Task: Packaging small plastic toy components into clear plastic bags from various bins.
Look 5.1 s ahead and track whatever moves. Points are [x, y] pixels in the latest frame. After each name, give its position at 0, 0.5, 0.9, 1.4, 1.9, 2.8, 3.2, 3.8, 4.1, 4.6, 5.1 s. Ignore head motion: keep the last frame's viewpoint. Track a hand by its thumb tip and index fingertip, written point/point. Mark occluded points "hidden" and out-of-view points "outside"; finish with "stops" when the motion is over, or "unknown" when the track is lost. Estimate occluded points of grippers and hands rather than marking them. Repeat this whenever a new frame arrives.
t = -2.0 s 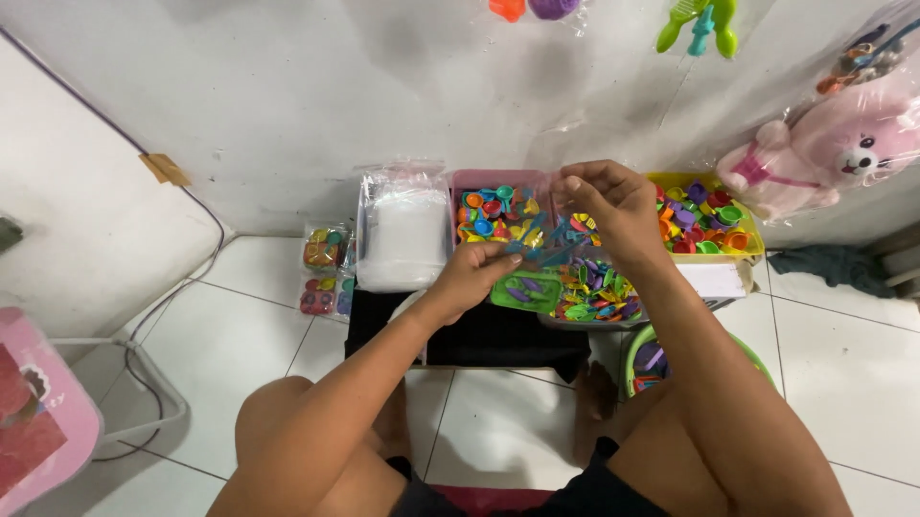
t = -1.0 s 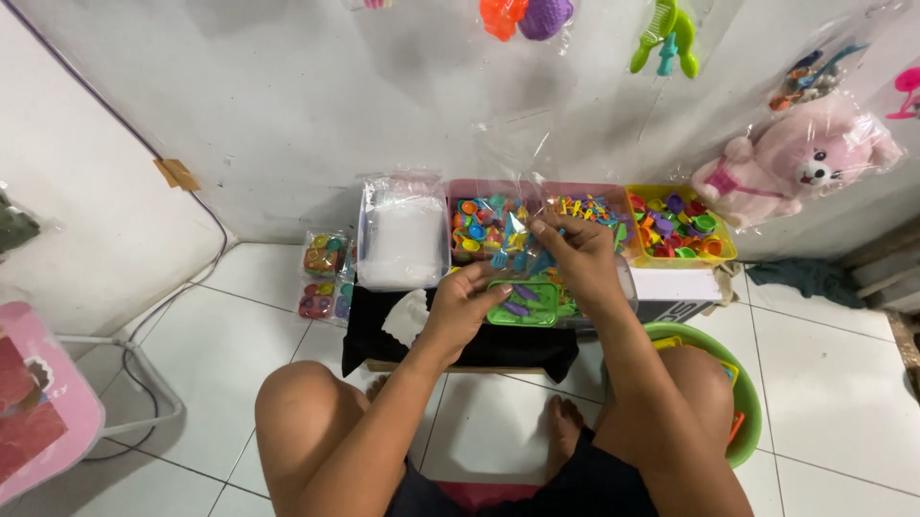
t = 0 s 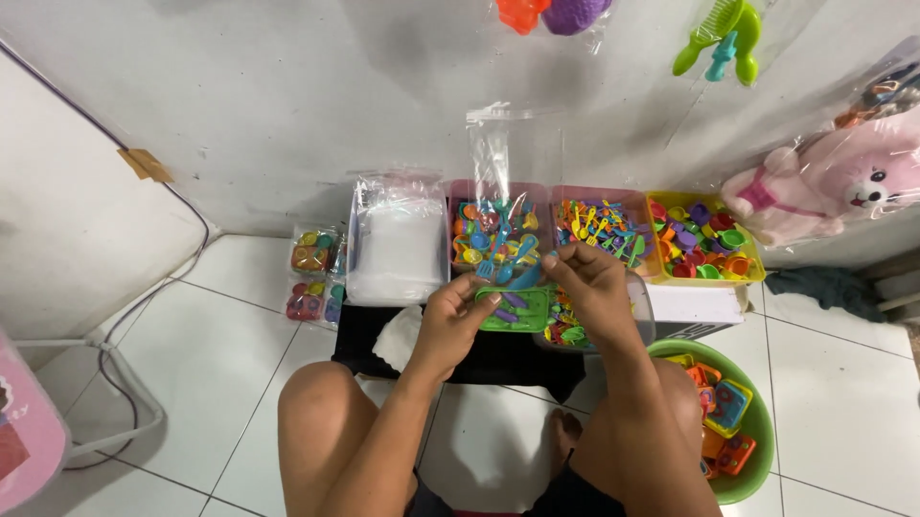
clear plastic bag with green toy stove and utensils: [513, 237] [519, 236] [533, 246] [545, 261] [548, 264] [545, 278] [552, 283] [544, 282] [537, 270] [532, 262] [513, 251]
left hand: [503, 297]/[504, 288] [507, 299]/[512, 286] [512, 304]/[520, 291] [505, 292]/[518, 289] [507, 296]/[517, 294] [514, 302]/[521, 294] [517, 319]/[522, 295] [508, 297]/[515, 292] [497, 289]/[506, 286] [491, 279]/[500, 275] [491, 281]/[494, 276]
right hand: [553, 259]/[546, 268] [561, 257]/[557, 270] [552, 261]/[548, 253] [541, 279]/[543, 270] [543, 273]/[547, 268] [546, 295]/[556, 291] [547, 291]/[560, 289] [537, 291]/[533, 279] [561, 268]/[557, 255] [542, 288]/[537, 274] [542, 284]/[544, 279]

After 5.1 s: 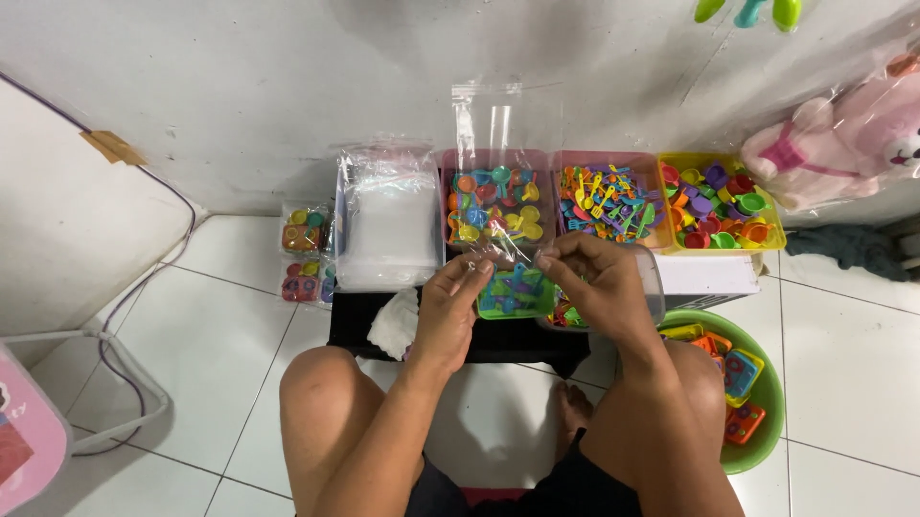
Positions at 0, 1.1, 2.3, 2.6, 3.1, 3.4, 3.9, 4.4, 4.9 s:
clear plastic bag with green toy stove and utensils: [512, 230] [503, 225] [513, 269] [525, 280] [493, 256] [469, 220] [447, 236] [454, 227] [494, 247]
yellow toy pot: [453, 267] [453, 267] [453, 267] [453, 267] [453, 267] [453, 267] [497, 267] [521, 202] [537, 199]
left hand: [487, 264]/[491, 257] [486, 258]/[498, 247] [483, 268]/[500, 257] [507, 281]/[519, 267] [488, 220]/[496, 207] [452, 207]/[459, 196] [431, 200]/[441, 188] [442, 198]/[448, 187] [487, 229]/[494, 219]
right hand: [545, 266]/[546, 260] [533, 280]/[546, 271] [522, 248]/[571, 195] [546, 244]/[553, 237] [570, 221]/[557, 209] [475, 272]/[473, 264] [458, 270]/[467, 270] [545, 198]/[551, 193] [556, 201]/[570, 193]

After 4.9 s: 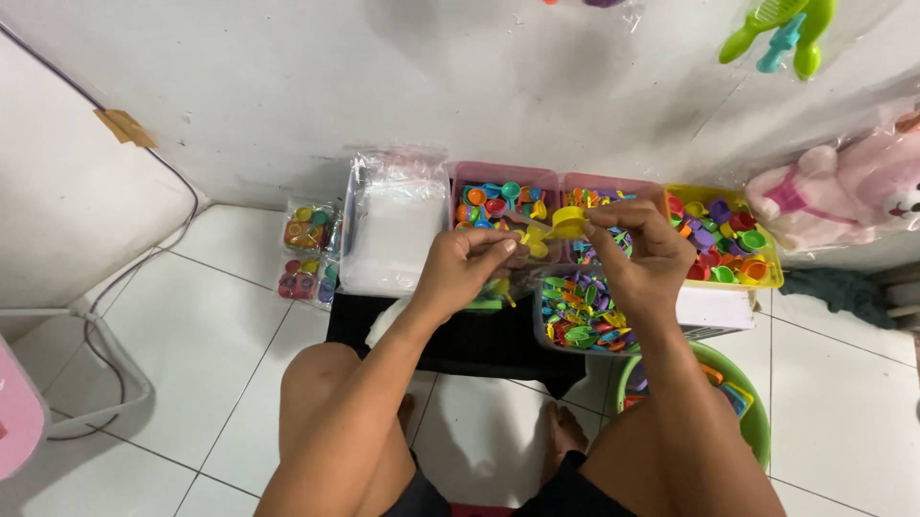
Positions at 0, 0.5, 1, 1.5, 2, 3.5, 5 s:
clear plastic bag with green toy stove and utensils: [515, 263] [521, 274] [523, 270] [522, 266] [519, 266] [482, 251] [520, 277]
yellow toy pot: [568, 221] [558, 246] [545, 250] [546, 253] [535, 267] [478, 272] [506, 303]
yellow toy frying pan: [502, 289] [502, 289] [502, 289] hidden hidden [494, 288] [580, 213]
left hand: [510, 245]/[517, 236] [515, 249]/[521, 239] [518, 248]/[522, 236] [513, 249]/[519, 237] [509, 248]/[517, 238] [464, 225]/[468, 214] [512, 261]/[520, 251]
right hand: [581, 225]/[596, 218] [565, 236]/[563, 235] [548, 250]/[551, 246] [553, 260]/[567, 217] [549, 259]/[550, 236] [468, 323]/[482, 294] [590, 222]/[583, 204]

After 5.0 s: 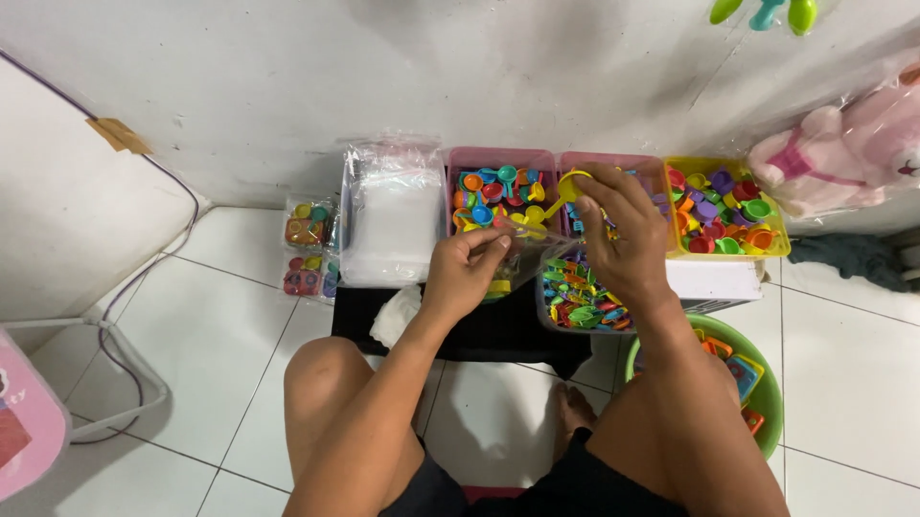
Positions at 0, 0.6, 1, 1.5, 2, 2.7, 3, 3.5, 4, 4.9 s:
clear plastic bag with green toy stove and utensils: [515, 258] [509, 267] [515, 264] [524, 253] [530, 256] [527, 264] [527, 261] [525, 257] [522, 254] [538, 239]
yellow toy pot: [499, 286] [506, 283] [510, 280] [532, 263] [532, 272] [531, 279] [530, 276] [527, 273] [525, 268] [544, 269]
yellow toy frying pan: [569, 188] [535, 209] [535, 219] [554, 215] [548, 225] [543, 232] [544, 234] [537, 236] [533, 237] [540, 243]
left hand: [505, 242]/[513, 231] [507, 236]/[518, 233] [509, 238]/[517, 229] [523, 263]/[521, 235] [513, 256]/[528, 247] [514, 254]/[525, 251] [515, 255]/[525, 250] [513, 241]/[526, 232] [507, 236]/[519, 226] [544, 289]/[525, 231]
right hand: [579, 196]/[572, 178] [512, 249]/[532, 197] [529, 233]/[528, 211] [557, 214]/[555, 219] [554, 220]/[558, 211] [556, 219]/[552, 214] [556, 224]/[550, 219] [550, 232]/[549, 225] [544, 232]/[547, 230] [571, 226]/[585, 223]

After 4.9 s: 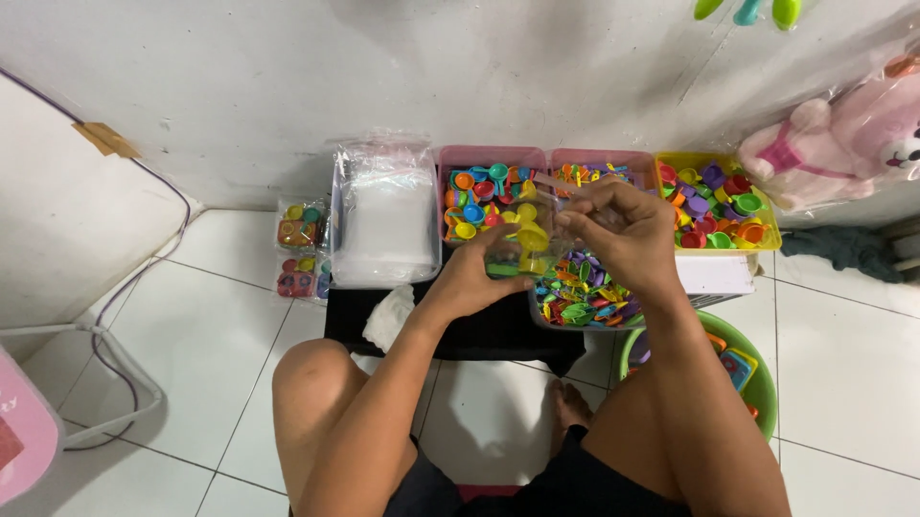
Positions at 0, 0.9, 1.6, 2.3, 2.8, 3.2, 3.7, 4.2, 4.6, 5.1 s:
clear plastic bag with green toy stove and utensils: [529, 234] [523, 222] [530, 222] [526, 207] [510, 200] [514, 197] [515, 190] stops
yellow toy pot: [535, 264] [537, 241] [549, 236] [544, 241] [529, 236] stops
yellow toy frying pan: [530, 238] [500, 225] [516, 224] [512, 236] [489, 236] [487, 239] [491, 231] stops
left hand: [535, 285]/[517, 227] [525, 261]/[517, 229] [523, 271]/[517, 198] [509, 228]/[516, 213] [486, 214]/[487, 199] [481, 209]/[484, 194] [485, 216]/[480, 202] [487, 209]/[485, 205] [481, 209]/[478, 202] [476, 208]/[464, 190]
right hand: [562, 221]/[575, 218] [546, 226]/[544, 216] [544, 223]/[538, 211] [545, 208]/[540, 207] [541, 212]/[535, 209] [543, 209]/[543, 210] [547, 202]/[546, 204] [553, 204]/[548, 202] [560, 203]/[558, 195] [563, 201]/[572, 194]

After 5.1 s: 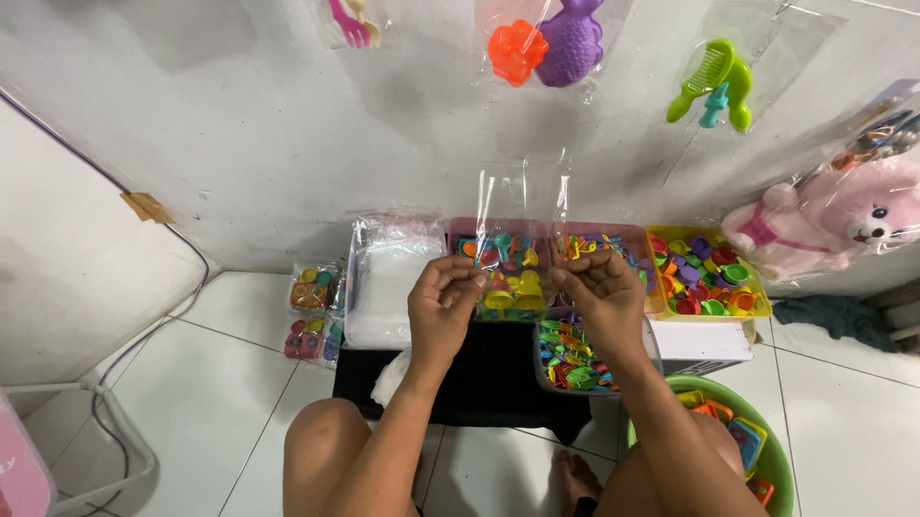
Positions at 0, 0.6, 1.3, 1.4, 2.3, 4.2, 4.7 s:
clear plastic bag with green toy stove and utensils: [515, 258] [513, 275] [527, 305] [532, 310] [524, 270] [393, 274] [386, 279]
yellow toy pot: [529, 300] [527, 297] [542, 303] [545, 301] [539, 254] [401, 262] [396, 267]
yellow toy frying pan: [497, 300] [496, 297] [509, 304] [514, 301] [508, 258] [382, 260] [378, 266]
left hand: [484, 279]/[473, 263] [486, 281]/[487, 269] [493, 272]/[495, 267] [522, 298]/[501, 259] [515, 308]/[492, 270] [382, 291]/[369, 271] [374, 292]/[360, 278]
right hand: [561, 274]/[568, 268] [546, 281]/[550, 274] [565, 277]/[568, 268] [570, 274]/[573, 264] [541, 301]/[560, 247] unknown

